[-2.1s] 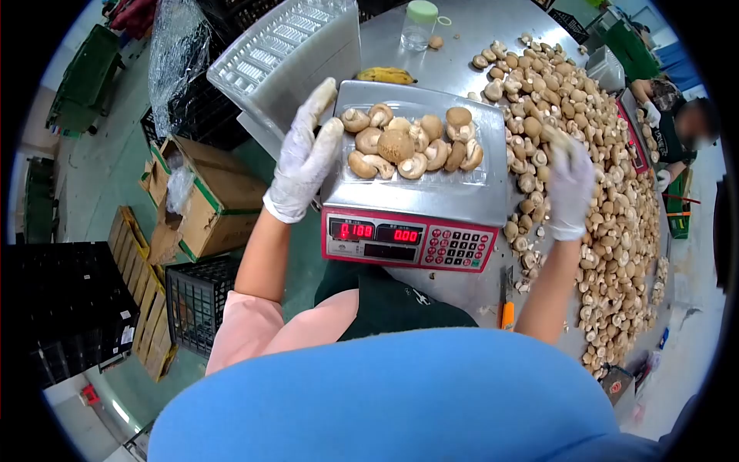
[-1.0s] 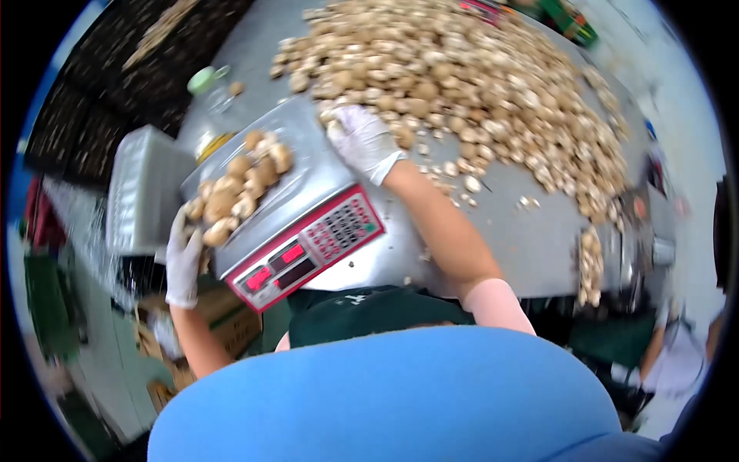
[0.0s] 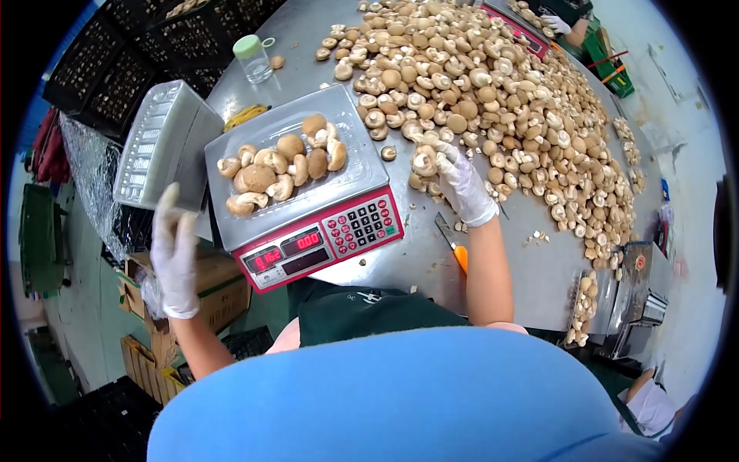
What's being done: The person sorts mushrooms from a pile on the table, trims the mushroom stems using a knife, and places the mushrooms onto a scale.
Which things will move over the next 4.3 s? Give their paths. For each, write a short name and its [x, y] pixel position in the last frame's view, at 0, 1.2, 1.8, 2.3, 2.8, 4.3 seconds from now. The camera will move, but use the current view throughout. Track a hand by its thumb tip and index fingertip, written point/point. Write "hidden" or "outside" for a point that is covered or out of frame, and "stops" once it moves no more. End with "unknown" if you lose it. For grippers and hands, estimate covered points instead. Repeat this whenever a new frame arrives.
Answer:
orange utility knife: [456, 248] [457, 250] [422, 271] [482, 250] [466, 240] [466, 240]
handful of shiitake mushrooms: [424, 163] [411, 239] [413, 252] [411, 270] [291, 166] hidden
left hand: [190, 219]/[176, 187] [422, 248]/[424, 231] [422, 278]/[423, 259] [422, 285]/[420, 271] [314, 191]/[303, 149] [194, 191]/[194, 171]
right hand: [433, 156]/[419, 141] [462, 257]/[473, 242] [432, 283]/[430, 275] [483, 263]/[491, 252] [470, 229]/[480, 213] [381, 146]/[371, 128]

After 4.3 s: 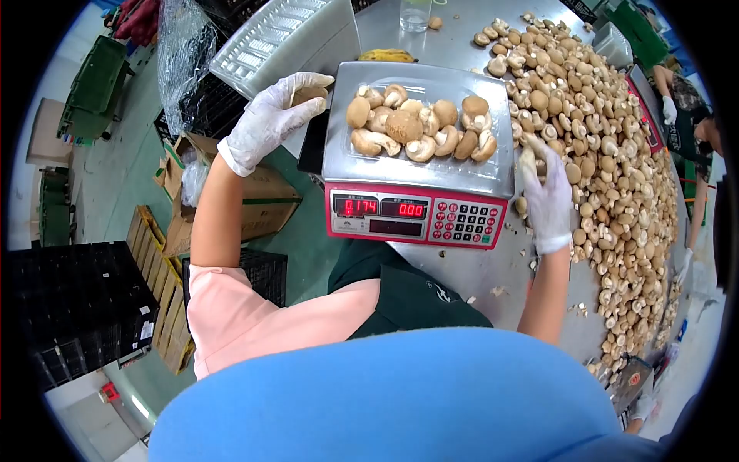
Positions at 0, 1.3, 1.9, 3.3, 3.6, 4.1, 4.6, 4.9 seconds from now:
clear plastic mushroom tray: [419, 126] [549, 323] [571, 371] stops
clear plastic mushroom tray: hidden hidden hidden outside [427, 130] [419, 132] stops
left hand: [324, 102]/[330, 81] [546, 297]/[566, 281] [562, 267]/[587, 256] [336, 53]/[342, 38] [407, 164]/[418, 146] [374, 139]/[381, 116] [373, 141]/[387, 123] [377, 141]/[390, 124]
right hand: [525, 163]/[527, 143] [551, 372]/[560, 369] [534, 404]/[539, 406] [576, 282]/[585, 276] [545, 175]/[559, 157] [508, 137]/[513, 105] [508, 127]/[516, 116] [504, 112]/[503, 105]

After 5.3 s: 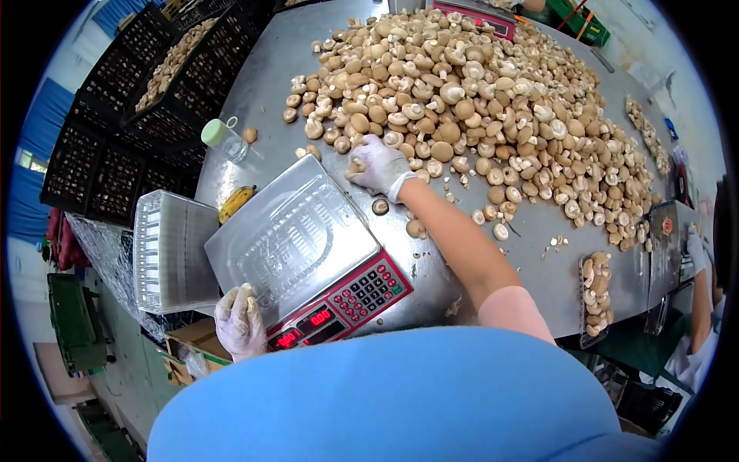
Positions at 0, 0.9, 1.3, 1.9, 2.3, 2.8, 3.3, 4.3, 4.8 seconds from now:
handful of shiitake mushrooms: [357, 167] [352, 145] [290, 253] [294, 232] stops
handful of shiitake mushrooms: hidden hidden hidden hidden hidden [360, 162] [369, 149] [263, 247] [263, 247]
left hand: [250, 299]/[244, 288] [262, 294]/[255, 279] [271, 294]/[232, 259] [272, 289]/[242, 257] [271, 288]/[241, 257] [270, 288]/[241, 258] [268, 291]/[238, 260] [281, 275]/[240, 238] [300, 294]/[270, 263]
right hand: [352, 177]/[356, 161] [329, 119]/[329, 126] [253, 246]/[265, 237] [400, 237]/[372, 193] [395, 209]/[375, 191] [358, 171]/[352, 138] [372, 161]/[365, 144] [307, 160]/[301, 144] [385, 189]/[380, 168]

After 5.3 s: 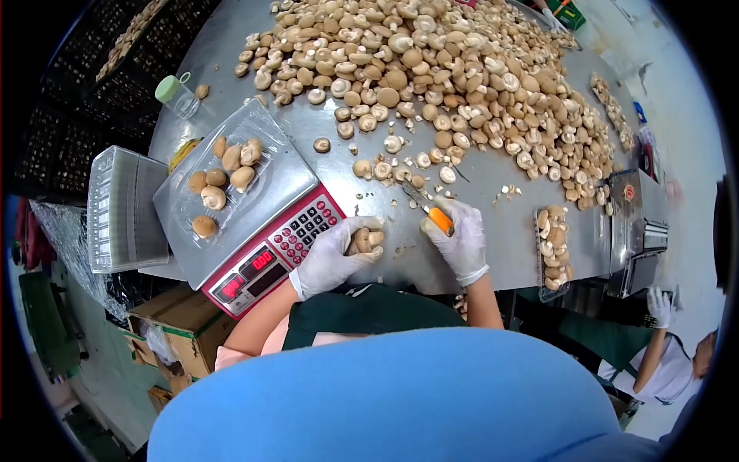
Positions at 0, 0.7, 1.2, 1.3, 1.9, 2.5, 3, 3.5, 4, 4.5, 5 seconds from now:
orange utility knife: [434, 214] [390, 247] [472, 199] [499, 244] [499, 244] [411, 228] [480, 208] [389, 229] [461, 214] [481, 223] [481, 223]
handful of shiitake mushrooms: [365, 240] [360, 230] [362, 234] [367, 236] [378, 202] [379, 214] [372, 215] [357, 227] [347, 228] [197, 200] [187, 209]
left hand: [378, 257]/[380, 223] [379, 249]/[374, 227] [373, 243]/[372, 222] [375, 245]/[377, 222] [387, 205]/[385, 187] [392, 221]/[388, 201] [387, 225]/[382, 207] [377, 224]/[362, 212] [359, 233]/[352, 211] [207, 204]/[189, 171] [183, 206]/[161, 182]
right hand: [428, 220]/[436, 205] [397, 257]/[397, 249] [468, 203]/[477, 191] [433, 180]/[439, 159] [402, 200]/[404, 180] [410, 237]/[409, 220] [474, 213]/[480, 208] [385, 242]/[388, 224] [454, 220]/[462, 207] [443, 161]/[454, 134] [380, 95]/[361, 71]

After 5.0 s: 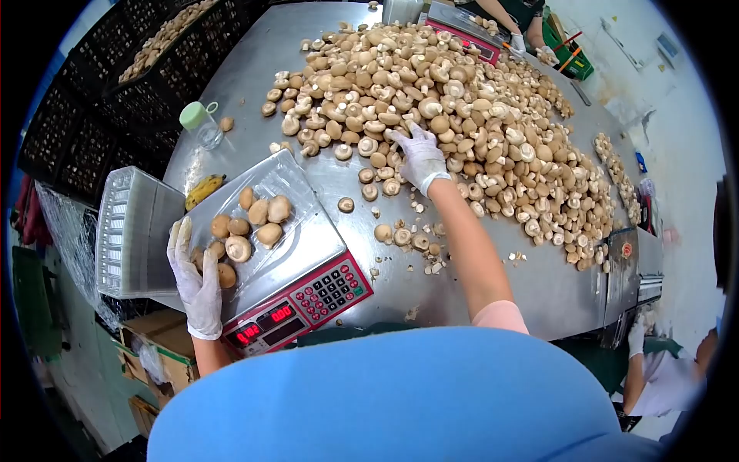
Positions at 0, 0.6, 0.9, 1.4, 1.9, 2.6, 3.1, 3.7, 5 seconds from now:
handful of shiitake mushrooms: hidden [410, 148] [429, 160] [417, 157] [266, 199] [259, 212] [270, 216] [282, 210] [283, 208]
left hand: [208, 253]/[185, 223] [211, 260]/[187, 223] [208, 265]/[182, 232] [197, 270]/[168, 240] [185, 279]/[164, 248] [249, 243]/[235, 192] [265, 235]/[255, 182] [288, 228]/[278, 169] [226, 231]/[216, 187]
right hand: [405, 160]/[390, 133] [417, 165]/[407, 135] [422, 171]/[429, 141] [420, 165]/[414, 144] [262, 213]/[242, 188] [249, 191]/[239, 178] [287, 217]/[280, 189] [332, 144]/[310, 161] [420, 177]/[419, 150]

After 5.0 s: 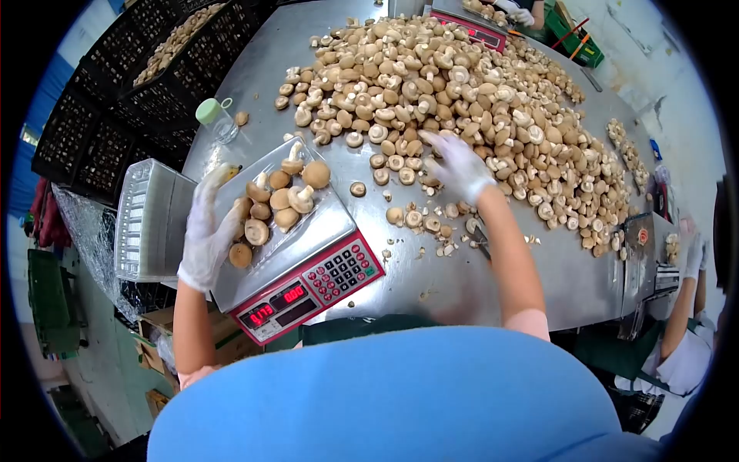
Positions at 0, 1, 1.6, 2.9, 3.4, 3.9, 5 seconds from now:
brown shiitake mushrooms: hidden [376, 282] [238, 249] [217, 194] [286, 292] [320, 320] [311, 303]
shiitake mushroom with white stem: hidden hidden hidden [419, 131] [424, 125] [335, 192] hidden
left hand: [239, 210]/[230, 169] [352, 298]/[355, 257] [253, 260]/[231, 231] [230, 196]/[220, 182] [288, 305]/[292, 279] [319, 311]/[334, 302] [327, 317]/[328, 306]
right hand: [428, 159]/[426, 133] [378, 258]/[366, 256] [308, 222]/[296, 201] [424, 138]/[429, 127] [423, 133]/[422, 117] [338, 198]/[325, 175] [321, 323]/[303, 295]

